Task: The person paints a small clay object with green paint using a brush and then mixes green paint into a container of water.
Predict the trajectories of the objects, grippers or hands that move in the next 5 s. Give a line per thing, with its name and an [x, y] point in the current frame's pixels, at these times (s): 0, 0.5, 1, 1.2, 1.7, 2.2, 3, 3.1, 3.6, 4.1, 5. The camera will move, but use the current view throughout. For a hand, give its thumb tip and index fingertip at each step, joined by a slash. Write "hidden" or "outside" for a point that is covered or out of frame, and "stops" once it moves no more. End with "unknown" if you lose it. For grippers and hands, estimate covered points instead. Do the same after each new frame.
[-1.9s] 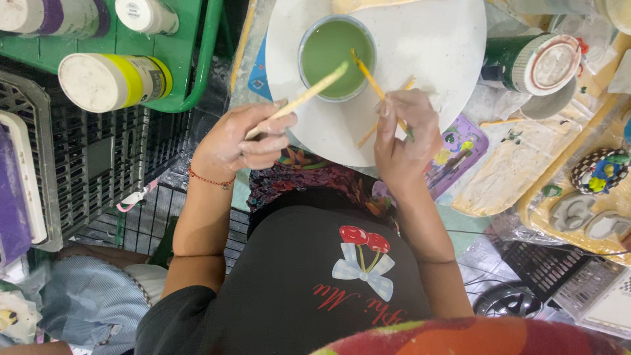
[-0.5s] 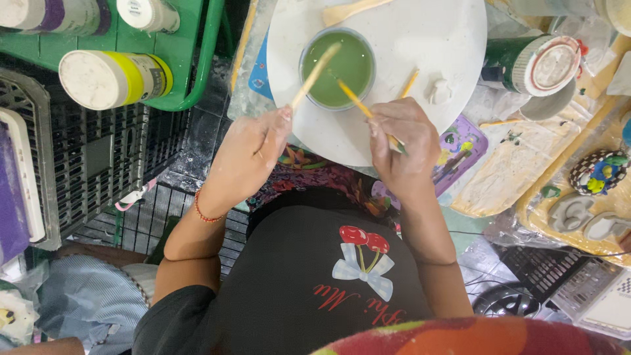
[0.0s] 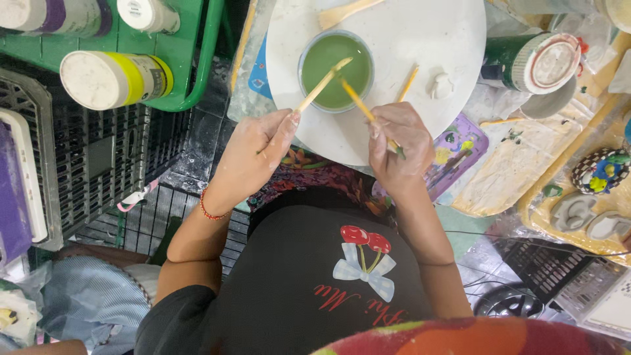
yellow brush-like tool with green-stained end: [369, 114] [373, 116] [373, 117] [371, 116] [373, 114] [386, 114] [378, 100] [375, 110] [370, 113] [376, 107] [398, 105]
left hand: [296, 117]/[290, 137] [295, 114]/[284, 147] [297, 112]/[281, 146] [297, 112]/[278, 145] [294, 111]/[273, 141] [295, 109]/[277, 142] [320, 108]/[302, 85] [319, 105]/[306, 91] [309, 107]/[288, 91] [307, 107]/[292, 95] [288, 127]/[295, 105]
right hand: [379, 118]/[387, 123] [382, 123]/[391, 129] [380, 122]/[393, 127] [383, 121]/[396, 128] [381, 122]/[395, 128] [391, 122]/[404, 129] [378, 106]/[390, 111] [379, 115]/[390, 120] [372, 120]/[386, 124] [375, 122]/[384, 123] [407, 105]/[418, 114]

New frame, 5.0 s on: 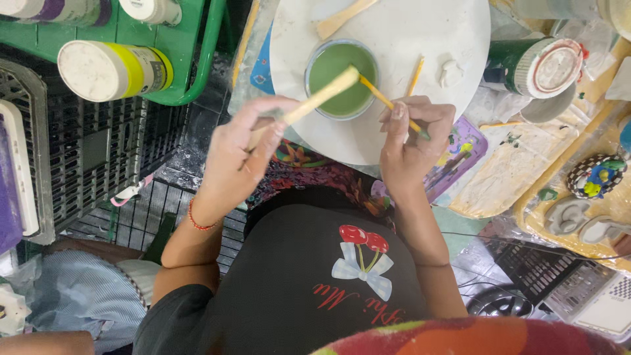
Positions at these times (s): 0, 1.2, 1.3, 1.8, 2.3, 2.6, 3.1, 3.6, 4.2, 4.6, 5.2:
wooden sculpting tool: [307, 106] [308, 105] [301, 95] [300, 100] [302, 98] [303, 99] [307, 106] [307, 102] [285, 96] [296, 98] [325, 99]
yellow brush-like tool with green-stained end: [390, 105] [378, 102] [376, 101] [369, 106] [372, 105] [373, 103] [374, 105] [373, 99] [382, 97] [386, 105] [389, 107]
left hand: [282, 127]/[288, 106] [287, 127]/[297, 103] [280, 121]/[288, 99] [281, 121]/[290, 98] [281, 120]/[289, 96] [283, 118]/[291, 98] [285, 126]/[296, 103] [288, 123]/[300, 100] [260, 115]/[264, 101] [285, 115]/[280, 102] [342, 146]/[348, 135]
right hand: [400, 104]/[410, 112] [382, 104]/[389, 107] [382, 105]/[393, 108] [370, 110]/[382, 111] [371, 108]/[385, 109] [374, 107]/[386, 110] [373, 105]/[386, 106] [372, 101]/[383, 101] [392, 104]/[406, 102] [393, 108]/[407, 110] [383, 164]/[384, 147]

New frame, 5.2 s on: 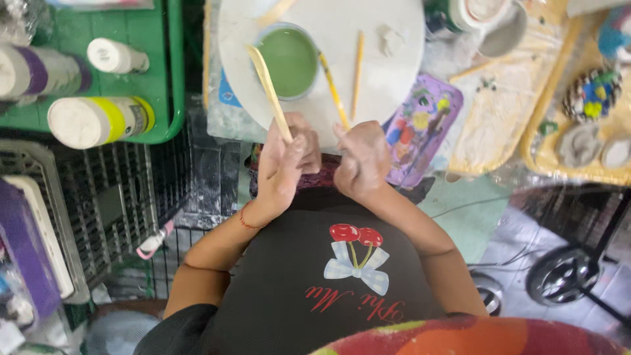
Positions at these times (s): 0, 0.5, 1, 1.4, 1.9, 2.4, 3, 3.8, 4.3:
wooden sculpting tool: [273, 101] [306, 91] [365, 113] [381, 107] [392, 123] [407, 116] [402, 113] [406, 148] [417, 136]
yellow brush-like tool with green-stained end: [334, 94] [334, 116] [393, 131] [411, 133] [422, 137] [432, 141] [420, 145] [430, 155] [435, 150]
crumpled white tissue: hidden hidden [498, 42] [448, 112] [451, 132] [516, 112] [589, 144] [614, 150] [557, 156]
left hand: [300, 140]/[306, 130] [336, 125]/[342, 126] [385, 143]/[389, 141] [393, 143]/[395, 148] [404, 151]/[416, 139] [414, 145]/[416, 147] [404, 142]/[403, 150] [411, 160]/[414, 158] [419, 152]/[415, 146]
right hand: [344, 149]/[341, 132] [417, 116]/[449, 94] [468, 51]/[493, 43] [465, 145]/[474, 137] [433, 141]/[423, 129] [494, 126]/[495, 103] [591, 168]/[575, 126] [556, 147]/[585, 145] [538, 160]/[584, 139]

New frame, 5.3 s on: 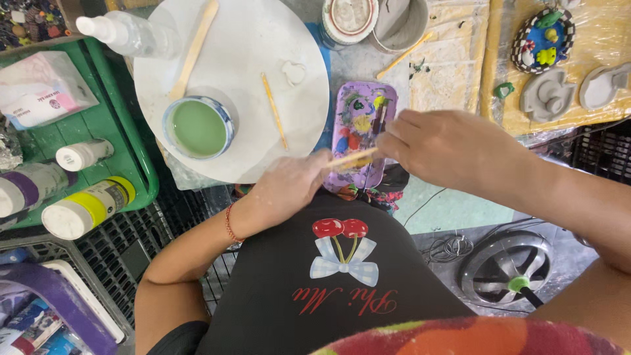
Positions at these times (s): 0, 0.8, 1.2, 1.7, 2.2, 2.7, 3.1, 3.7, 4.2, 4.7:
wooden sculpting tool: [345, 160] [346, 146] [362, 100] [355, 114] [323, 127] [334, 133] [325, 150] [313, 128] [319, 104] [315, 101]
yellow brush-like tool with green-stained end: [347, 166] [336, 184] [356, 158] [362, 161] [357, 134] [356, 144] [359, 135] [354, 125] [352, 115] [349, 110]
crumpled white tissue: hidden [453, 98] [355, 113] [446, 31] [394, 118] [409, 122] [420, 124] [413, 127] [400, 118] [433, 98]
left hand: [329, 174]/[325, 164] [330, 170]/[316, 187] [341, 146]/[334, 171] [344, 152]/[335, 173] [331, 140]/[335, 130] [332, 148]/[332, 143] [329, 151]/[328, 140] [332, 139]/[328, 128] [333, 128]/[322, 123] [330, 125]/[321, 126]
right hand: [407, 157]/[392, 143] [481, 88]/[483, 50] [359, 105]/[362, 60] [466, 19]/outside [425, 106]/[396, 87] [426, 97]/[409, 98] [403, 128]/[398, 117] [386, 111]/[381, 100] [388, 92]/[388, 87] [406, 72]/[412, 78]

